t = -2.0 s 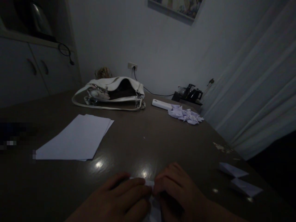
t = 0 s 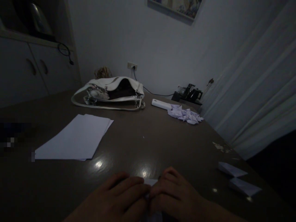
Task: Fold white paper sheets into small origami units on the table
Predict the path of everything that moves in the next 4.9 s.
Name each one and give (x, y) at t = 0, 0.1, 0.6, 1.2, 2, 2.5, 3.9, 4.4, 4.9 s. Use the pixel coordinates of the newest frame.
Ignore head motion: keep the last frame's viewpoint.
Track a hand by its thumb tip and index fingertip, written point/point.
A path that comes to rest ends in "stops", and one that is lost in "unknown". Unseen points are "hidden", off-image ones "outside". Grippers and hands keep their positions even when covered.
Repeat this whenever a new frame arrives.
folded white paper: (150, 197) (150, 194) (149, 193) (149, 195) (148, 200) stops
left hand: (146, 215)/(150, 205) (147, 218)/(150, 203) (148, 212)/(148, 204) (147, 219)/(147, 206) (145, 207)/(139, 207) (127, 193)/(139, 198) (132, 208)/(138, 208) unknown
right hand: (155, 207)/(151, 211) (153, 207)/(151, 208) outside/(151, 204) (154, 210)/(154, 206) (155, 208)/(157, 203) (153, 195)/(155, 195) (159, 197)/(158, 207) (170, 188)/(170, 201) (170, 180)/(167, 194)

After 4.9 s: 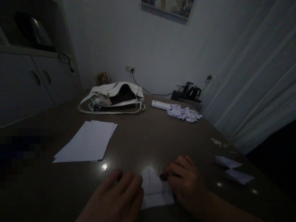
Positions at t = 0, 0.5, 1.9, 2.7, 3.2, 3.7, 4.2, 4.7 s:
folded white paper: (153, 190) (158, 190) (177, 185) (180, 192) (177, 198) (175, 191) (172, 182) (172, 177)
left hand: (138, 195)/(138, 196) (146, 197)/(146, 181) (172, 202)/(177, 173) (175, 207)/(180, 178) (174, 214)/(185, 185) (177, 208)/(177, 176) (173, 193)/(171, 170) (177, 193)/(167, 171)
right hand: (171, 173)/(169, 185) (169, 175)/(161, 173) (180, 179)/(178, 161) (181, 188)/(177, 166) (178, 195)/(174, 164) (180, 192)/(175, 165) (178, 194)/(175, 174) (177, 182)/(174, 171)

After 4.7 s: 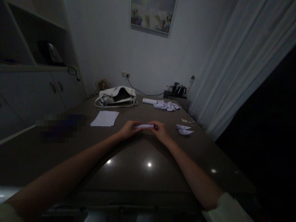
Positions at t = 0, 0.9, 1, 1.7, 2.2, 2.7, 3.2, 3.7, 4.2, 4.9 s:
folded white paper: (145, 126) (146, 131) (144, 134) (143, 134) (143, 135) (143, 135) (143, 135) (143, 135) (145, 134) (148, 129)
left hand: (145, 129)/(145, 126) (147, 129)/(146, 134) (148, 129)/(145, 135) (147, 126)/(146, 135) (147, 128)/(143, 136) (147, 129)/(142, 135) stops
right hand: (147, 127)/(147, 125) (149, 124)/(148, 125) (148, 125)/(147, 127) (147, 126)/(147, 128) (146, 126)/(146, 129) (145, 127)/(147, 129) (147, 126)/(148, 129) (147, 126)/(148, 129) (148, 125)/(148, 128) (152, 122)/(153, 124)

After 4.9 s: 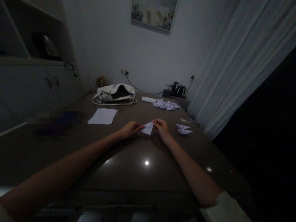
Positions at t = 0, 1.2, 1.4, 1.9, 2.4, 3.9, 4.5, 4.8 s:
folded white paper: (148, 128) (143, 132) (147, 128) (145, 126) (146, 128) (149, 126) (144, 131) (144, 131)
left hand: (147, 127)/(139, 134) (144, 127)/(139, 132) (144, 126)/(140, 130) (142, 123)/(139, 125) (145, 128)/(143, 129) (147, 129)/(148, 127) (147, 131)/(145, 130) (146, 131)/(145, 129)
right hand: (152, 120)/(152, 123) (148, 126)/(149, 126) (152, 122)/(154, 123) (150, 124)/(153, 124) (146, 128)/(147, 127) (146, 125)/(146, 128) (144, 128)/(146, 132) (144, 129)/(146, 132)

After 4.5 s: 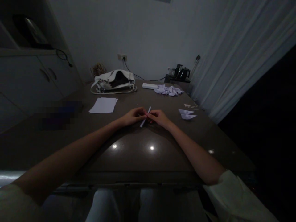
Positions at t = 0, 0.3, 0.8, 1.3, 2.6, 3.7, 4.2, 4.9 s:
left hand: (148, 117)/(147, 116) (148, 117)/(147, 115) (147, 117)/(147, 114) (146, 115)/(146, 112) (146, 121)/(152, 116) (151, 125)/(151, 121) (148, 112)/(145, 112) (149, 113)/(144, 114)
right hand: (145, 114)/(148, 118) (146, 115)/(148, 118) (146, 115)/(148, 117) (150, 114)/(152, 112) (150, 119)/(148, 111) (148, 116)/(149, 107) (147, 115)/(147, 110) (146, 115)/(146, 113)

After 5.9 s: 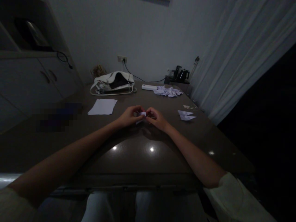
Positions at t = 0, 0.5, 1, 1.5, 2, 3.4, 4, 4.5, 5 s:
folded white paper: (142, 117) (142, 114) (145, 115) (145, 112) (147, 111) (147, 118) (149, 117) (147, 118) (147, 119)
right hand: (145, 119)/(146, 115) (145, 115)/(146, 115) (145, 117)/(148, 118) (144, 116)/(143, 114) (149, 109)/(148, 107) (146, 117)/(148, 112) (147, 113)/(149, 115) (145, 113)/(148, 113) (146, 115)/(149, 114)

